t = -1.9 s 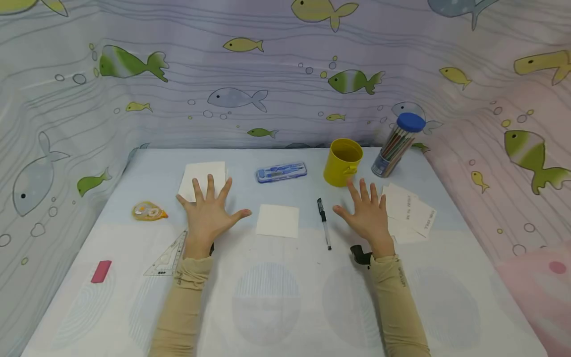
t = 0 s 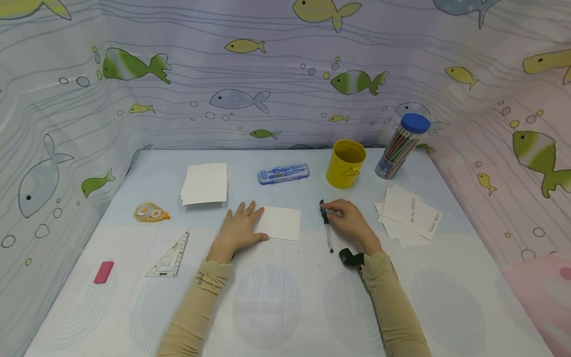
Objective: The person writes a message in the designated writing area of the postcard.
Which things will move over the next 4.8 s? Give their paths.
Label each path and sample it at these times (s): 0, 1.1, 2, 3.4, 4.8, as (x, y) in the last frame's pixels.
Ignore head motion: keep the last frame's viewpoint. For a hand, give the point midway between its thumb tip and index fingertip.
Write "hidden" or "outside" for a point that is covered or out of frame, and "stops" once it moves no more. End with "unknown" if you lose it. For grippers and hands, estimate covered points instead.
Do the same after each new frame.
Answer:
black gel pen: (327, 227) (324, 218) (322, 217) (306, 220) (304, 222)
clear pen cap with black clip: (322, 207) (313, 209) (307, 211) (288, 218) (286, 220)
left hand: (259, 223) (261, 223) (262, 216) (277, 216) (283, 220)
right hand: (320, 211) (312, 211) (311, 210) (295, 214) (291, 218)

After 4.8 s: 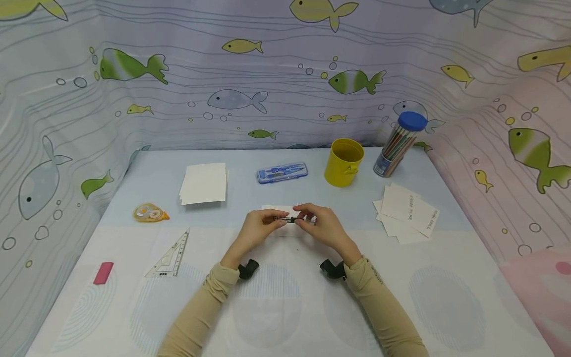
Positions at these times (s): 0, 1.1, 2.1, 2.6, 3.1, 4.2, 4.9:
black gel pen: (303, 220) (304, 220) (310, 215) (307, 218) hidden (329, 203) (327, 208)
clear pen cap with black clip: (285, 219) (285, 220) (291, 215) (287, 216) (229, 196) (236, 204) (236, 213)
left hand: (282, 219) (281, 219) (276, 212) (283, 218) (216, 195) (230, 204) (230, 215)

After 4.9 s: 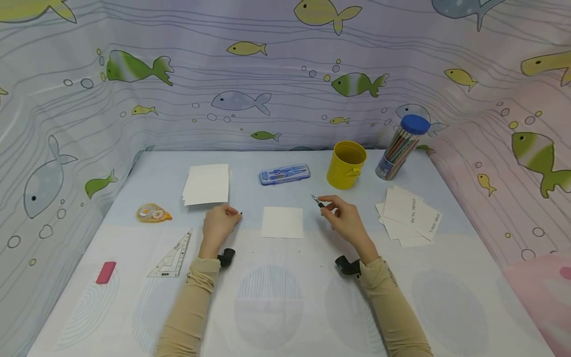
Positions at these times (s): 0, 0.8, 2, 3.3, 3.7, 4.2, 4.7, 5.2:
black gel pen: (329, 210) (330, 215) (320, 221) (327, 223) (331, 217) (321, 209) (305, 205) (297, 200)
left hand: (233, 216) (236, 210) (264, 223) (270, 226) unknown
right hand: (315, 205) (316, 205) (315, 208) (311, 214) (308, 212) (296, 206) (278, 203) (271, 201)

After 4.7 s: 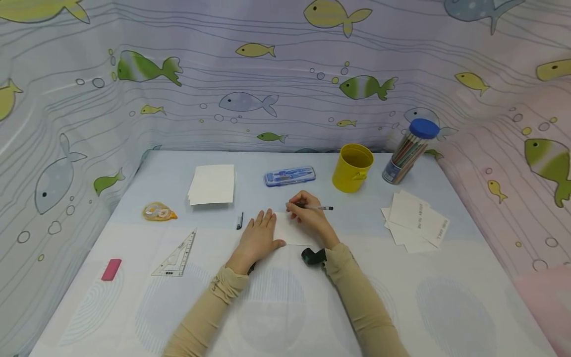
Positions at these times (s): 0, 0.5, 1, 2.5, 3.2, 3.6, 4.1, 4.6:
black gel pen: (310, 207) (302, 202) (300, 200) (294, 203) stops

